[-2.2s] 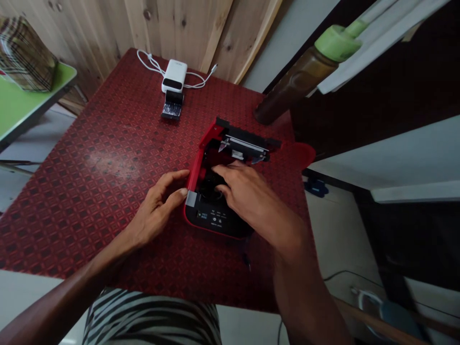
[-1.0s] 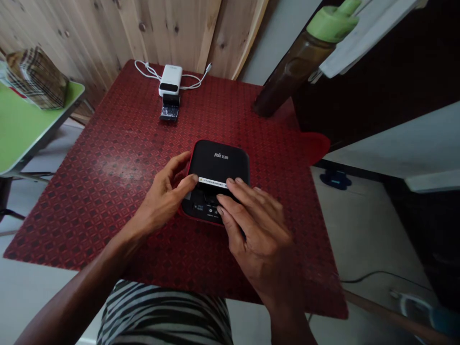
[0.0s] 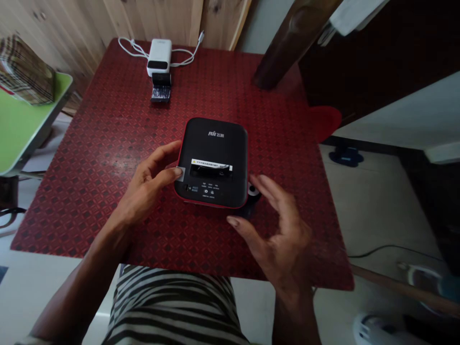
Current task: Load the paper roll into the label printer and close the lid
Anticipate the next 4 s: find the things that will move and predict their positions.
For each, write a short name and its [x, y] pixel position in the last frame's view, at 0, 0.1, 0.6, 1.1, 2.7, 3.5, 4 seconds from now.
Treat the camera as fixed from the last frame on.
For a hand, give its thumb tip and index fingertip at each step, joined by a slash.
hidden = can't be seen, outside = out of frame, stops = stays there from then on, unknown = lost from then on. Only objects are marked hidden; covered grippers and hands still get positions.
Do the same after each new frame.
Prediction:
black paper roll with white end: hidden hidden hidden [209, 161] [289, 134] [256, 151] [256, 151]
black paper roll with white end: [252, 194] [252, 194] [252, 194] [252, 194] [252, 194] [252, 194] [298, 170]
right hand: [227, 212]/[258, 174] [219, 213]/[252, 174] [222, 205]/[249, 172] [233, 203]/[252, 170] [279, 143]/[293, 133] [256, 204]/[253, 184] [286, 190]/[279, 164]

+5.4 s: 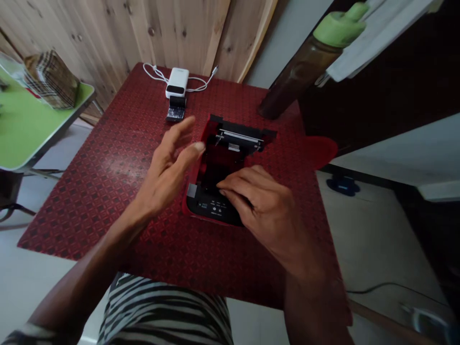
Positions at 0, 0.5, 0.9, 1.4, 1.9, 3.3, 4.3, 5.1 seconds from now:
black and red label printer: [218, 178] [221, 180] [221, 181] [221, 183] [219, 188] [217, 184] [217, 184] [221, 185]
black paper roll with white end: [213, 180] hidden hidden hidden hidden [212, 181] [310, 197] [254, 224]
left hand: [202, 146]/[200, 124] [202, 169]/[195, 152] [204, 174]/[203, 156] [192, 177]/[195, 160] [191, 198]/[191, 169] [193, 199]/[192, 168] stops
right hand: [219, 185]/[212, 190] [224, 196]/[218, 197] [223, 201]/[215, 197] [237, 214]/[255, 192] [233, 234]/[255, 208] [231, 187]/[216, 183] [285, 206]/[303, 190] [270, 231]/[262, 213]

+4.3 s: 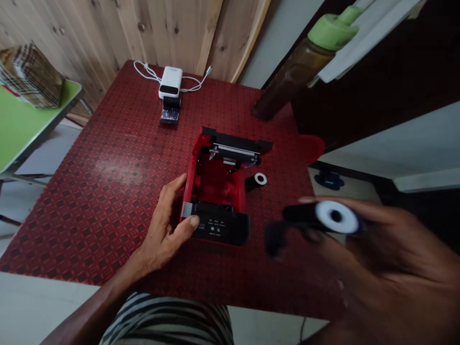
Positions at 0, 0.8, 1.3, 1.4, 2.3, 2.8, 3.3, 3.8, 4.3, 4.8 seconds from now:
black paper roll with white end: [257, 181] [257, 181] [259, 181] [277, 182] [209, 186] [210, 187] [213, 192] hidden hidden hidden
black paper roll with white end: [323, 217] [254, 233] stops
left hand: [196, 215]/[189, 175] [195, 214]/[191, 174] [194, 214]/[189, 175] [195, 215]/[190, 175] [197, 215]/[189, 175] [197, 215]/[189, 176] [194, 171]/[187, 142] [206, 176]/[193, 159] [203, 193]/[194, 168] [191, 206]/[188, 181]
right hand: [289, 217]/[308, 200] [269, 235]/[261, 217] [249, 183]/[253, 176] [263, 186]/[268, 177] [220, 188]/[208, 188] [219, 187]/[203, 186] [223, 205]/[212, 217] [230, 218]/[222, 216] [229, 220]/[219, 213] [250, 242]/[262, 221]

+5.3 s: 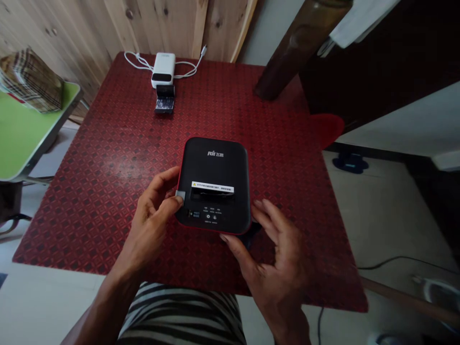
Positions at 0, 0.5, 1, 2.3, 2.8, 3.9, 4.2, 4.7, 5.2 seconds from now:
black paper roll with white end: hidden [211, 180] [208, 173] [279, 158] [258, 167] hidden hidden [259, 166] [259, 166]
black paper roll with white end: [255, 219] [255, 219] [255, 219] [255, 219] [255, 219] [207, 178] [213, 178] [203, 179] [206, 182]
left hand: [186, 192]/[185, 168] [186, 193]/[186, 170] [190, 206]/[182, 170] [188, 207]/[181, 170] [189, 205]/[182, 168] [191, 209]/[181, 171] [192, 210]/[182, 170] [183, 203]/[181, 171] [192, 111]/[193, 127]
right hand: [225, 229]/[262, 198] [225, 232]/[263, 194] [210, 175]/[202, 177] [268, 161]/[279, 157] [261, 181]/[269, 169] [222, 179]/[208, 185] [216, 180]/[207, 184] [218, 188]/[195, 186] [224, 197]/[215, 209]

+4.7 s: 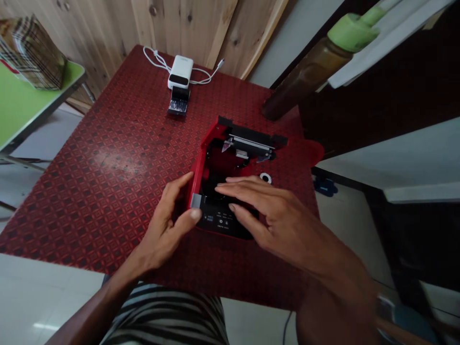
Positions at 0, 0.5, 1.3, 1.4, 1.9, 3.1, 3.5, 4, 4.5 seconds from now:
black paper roll with white end: [218, 185] [224, 188] hidden hidden hidden [232, 179] [232, 179] [217, 178] [216, 174]
left hand: [199, 206]/[194, 174] [229, 120]/[221, 134] [209, 182]/[203, 159] [208, 182]/[202, 159] [198, 193]/[197, 167] [201, 194]/[200, 167] [195, 193]/[194, 168] [201, 195]/[198, 169] [201, 195]/[198, 170]
right hand: [231, 196]/[208, 191] [238, 205]/[230, 215] [234, 217]/[230, 221] [234, 217]/[231, 220] [244, 242]/[251, 214] [226, 231]/[233, 209] [283, 212]/[273, 189] [221, 180]/[210, 181] [222, 179]/[214, 180]

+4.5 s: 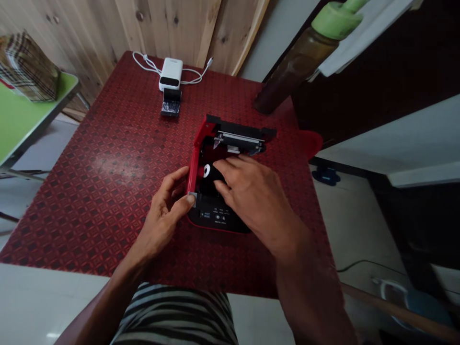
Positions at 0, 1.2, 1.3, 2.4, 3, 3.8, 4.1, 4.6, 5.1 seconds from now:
black paper roll with white end: [261, 174] [261, 174] [261, 174] [253, 194] [216, 176] [216, 179] hidden hidden hidden
black paper roll with white end: [212, 172] [248, 212] [248, 211] hidden hidden hidden hidden hidden hidden
left hand: [197, 193]/[193, 169] [191, 192]/[188, 168] [190, 191]/[189, 168] [196, 192]/[191, 170] [196, 192]/[193, 170] [211, 150]/[200, 129] [219, 127]/[214, 142] [210, 180]/[200, 153] [211, 182]/[199, 153]
right hand: [218, 177]/[211, 178] [245, 217]/[238, 203] [250, 220]/[241, 200] [252, 196]/[250, 185] [216, 178]/[207, 180] [222, 190]/[211, 201] [230, 200]/[212, 199] [230, 208]/[217, 200] [228, 210]/[219, 200]

